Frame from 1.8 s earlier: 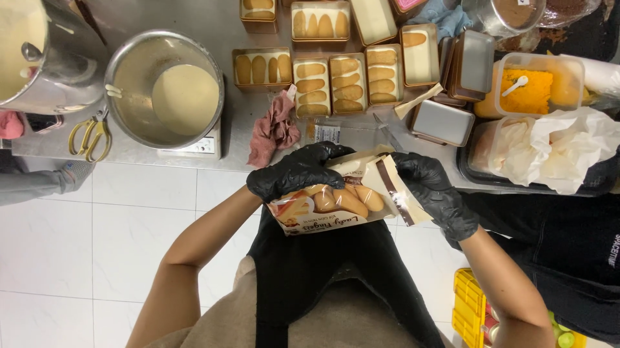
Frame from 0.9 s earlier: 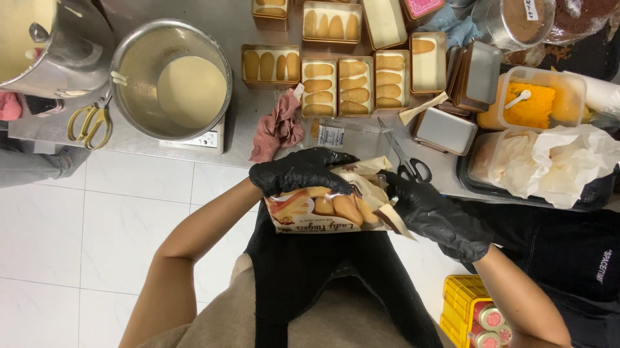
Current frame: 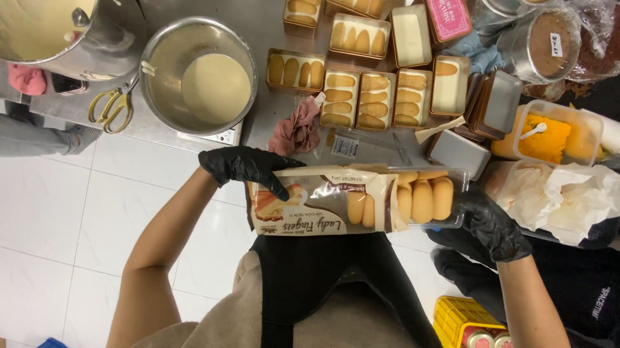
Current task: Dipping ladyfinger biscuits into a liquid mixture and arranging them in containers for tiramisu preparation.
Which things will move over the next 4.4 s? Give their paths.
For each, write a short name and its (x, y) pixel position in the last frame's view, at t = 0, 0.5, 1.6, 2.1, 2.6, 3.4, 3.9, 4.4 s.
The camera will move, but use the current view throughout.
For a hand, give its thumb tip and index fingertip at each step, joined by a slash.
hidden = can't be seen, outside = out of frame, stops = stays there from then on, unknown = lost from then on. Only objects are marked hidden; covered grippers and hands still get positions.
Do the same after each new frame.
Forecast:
Lady Fingers bag: (325, 201) (267, 105) outside (195, 19) stops
clear tray of ladyfingers: (407, 198) (427, 181) (415, 204) (401, 176) (302, 197) (205, 185) (212, 171) (203, 178)
empty clear tray with label: (357, 149) (357, 149) (357, 149) (357, 149) (357, 149) outside outside outside
left hand: (284, 200)/(302, 167) (216, 129)/(223, 107) outside (314, 81)/(319, 43) (266, 199)/(269, 172) (158, 204)/(167, 177) (164, 186)/(174, 162) (155, 199)/(165, 173)
right hand: (436, 203)/(426, 189) (445, 204)/(435, 188) (421, 170)/(416, 176) (410, 175)/(394, 173) (370, 197)/(367, 166) outside outside outside

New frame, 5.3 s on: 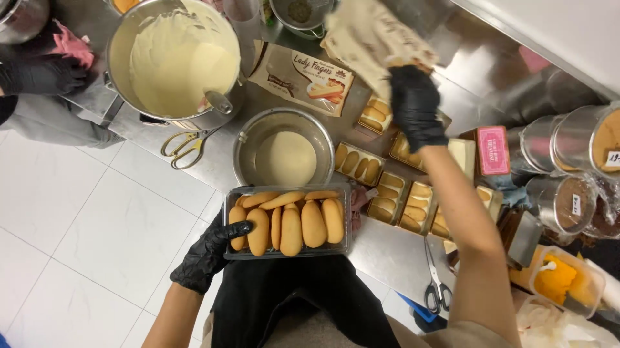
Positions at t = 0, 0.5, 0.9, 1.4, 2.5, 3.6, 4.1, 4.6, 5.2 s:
clear tray of ladyfingers: (288, 222) (282, 208) (280, 211) (194, 199) (194, 178) (221, 169) (221, 170) (216, 173) (181, 196)
Lady Fingers bag: (378, 43) (330, 55) (326, 74) stops
ladyfinger biscuit: hidden (327, 203) (300, 207) (303, 166) hidden (296, 152) (287, 154) (290, 166) (299, 168)
left hand: (250, 223)/(251, 195) (241, 217)/(242, 186) (249, 218)/(247, 187) (161, 231)/(155, 199) (164, 210)/(157, 184) (186, 184)/(207, 178) (181, 182)/(205, 176) (177, 183)/(200, 176) (132, 209)/(160, 196)
right hand: (399, 80)/(392, 70) (346, 106)/(347, 86) (298, 224)/(291, 184) (312, 161)/(309, 148) (302, 160)/(299, 139) (307, 147)/(302, 138) (294, 162)/(284, 141) (300, 169)/(301, 155) (299, 171)/(296, 163)

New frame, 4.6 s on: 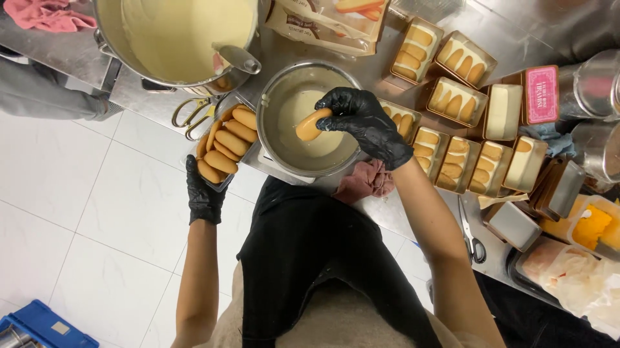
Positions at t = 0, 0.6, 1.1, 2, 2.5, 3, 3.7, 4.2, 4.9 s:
clear tray of ladyfingers: (226, 143) (195, 171) (226, 175) (256, 154) (263, 149) (295, 147) (299, 139) (321, 133) (366, 154)
ladyfinger biscuit: (313, 125) (316, 127) (316, 121) (348, 118) (364, 117) (361, 143) (535, 180) (519, 173) (519, 166)
left hand: (188, 158)/(209, 149) (147, 190)/(172, 173) (161, 188)/(189, 173) (190, 162)/(215, 148) (198, 159)/(223, 145) (232, 144)/(254, 133) (243, 132)/(264, 124) (271, 122)/(285, 117) (315, 133)/(327, 130)
right hand: (324, 127)/(323, 111) (316, 131)/(312, 122) (320, 124)/(313, 106) (360, 122)/(363, 99) (365, 123)/(373, 108) (374, 147)/(383, 138) (547, 188)/(558, 194) (528, 176)/(540, 176) (529, 158)/(540, 159)

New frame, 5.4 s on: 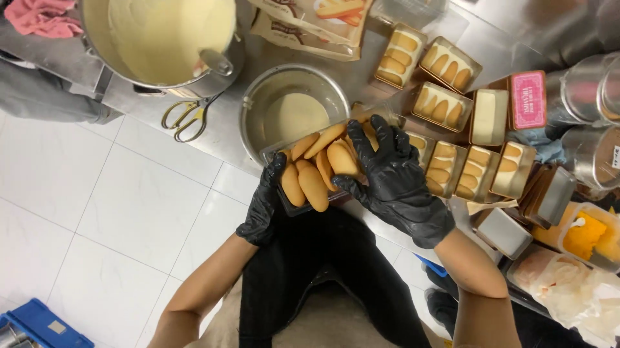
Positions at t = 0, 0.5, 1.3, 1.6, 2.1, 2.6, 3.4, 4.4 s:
clear tray of ladyfingers: (325, 166) (308, 182) (193, 171) (182, 167) (189, 164) (190, 165) (262, 217) (411, 220)
bunch of ladyfinger biscuits: (344, 160) (335, 172) (310, 114) (334, 100) (284, 127) (284, 127) (284, 127) (291, 123)
left hand: (280, 156)/(309, 151) (258, 177)/(280, 175) (131, 201)/(165, 178) (114, 201)/(154, 173) (120, 193)/(162, 169) (124, 191)/(165, 169) (199, 197)/(224, 190) (291, 131)/(283, 104)
right hand: (339, 182)/(354, 125) (314, 193)/(322, 153) (293, 119)/(290, 102) (303, 105)/(308, 78) (285, 127)/(288, 94) (300, 127)/(300, 90) (374, 189)/(365, 171) (393, 199)/(399, 181)

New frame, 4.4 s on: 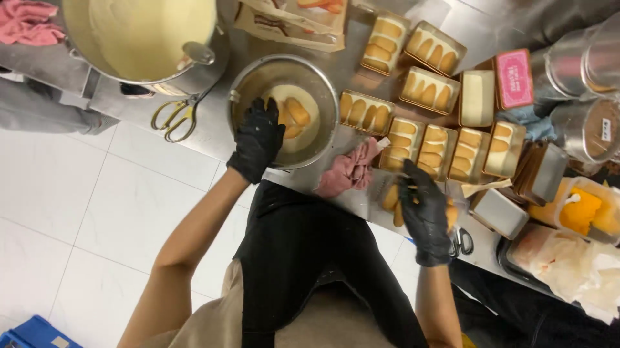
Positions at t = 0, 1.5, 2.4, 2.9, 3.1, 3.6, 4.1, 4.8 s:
clear tray of ladyfingers: (418, 203) (409, 184) stops
bunch of ladyfinger biscuits: (289, 117) (290, 117) (285, 129) (289, 118) (288, 121) (288, 122) (279, 94) (277, 102)
left hand: (289, 125)/(279, 98) (277, 112)/(280, 102) (282, 125)/(283, 100) (277, 123)/(279, 109) (283, 141)/(280, 114) (276, 129)/(283, 119) (281, 107)/(276, 85) (282, 113)/(287, 100)
right hand: (398, 183)/(403, 164) (315, 120)/(309, 113) (304, 128)/(297, 104) (303, 121)/(298, 98) (301, 118)/(300, 104) (295, 116)/(296, 107) (285, 120)/(288, 100) (300, 113)/(294, 98)

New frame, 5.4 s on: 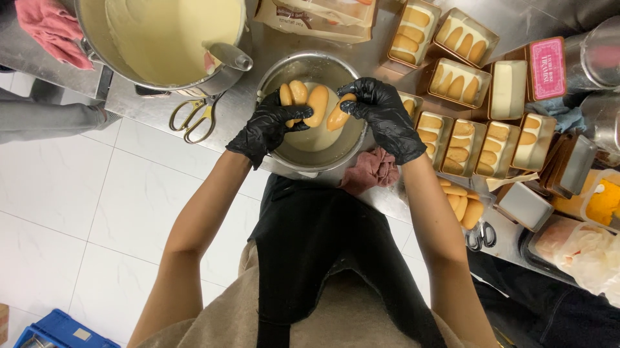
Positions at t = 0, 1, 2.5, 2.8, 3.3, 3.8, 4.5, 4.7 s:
bunch of ladyfinger biscuits: (302, 101) (310, 107) (297, 106) (301, 119) (301, 117) (297, 115) stops
ladyfinger biscuit: (340, 112) hidden (346, 92) (350, 96) (362, 99) (359, 112) (385, 126) (489, 142)
left hand: (307, 111)/(304, 93) (299, 113)/(307, 103) (309, 111)/(300, 97) (314, 125)/(303, 114) (315, 126)/(307, 113) (313, 123)/(303, 111) (310, 121)/(300, 110) (309, 121)/(299, 108)
right hand: (343, 106)/(342, 95) (324, 120)/(324, 105) (350, 103)/(346, 82) (353, 101)/(353, 79) (355, 108)/(358, 90) (357, 117)/(369, 99) (405, 136)/(411, 116) (505, 160)/(514, 147)

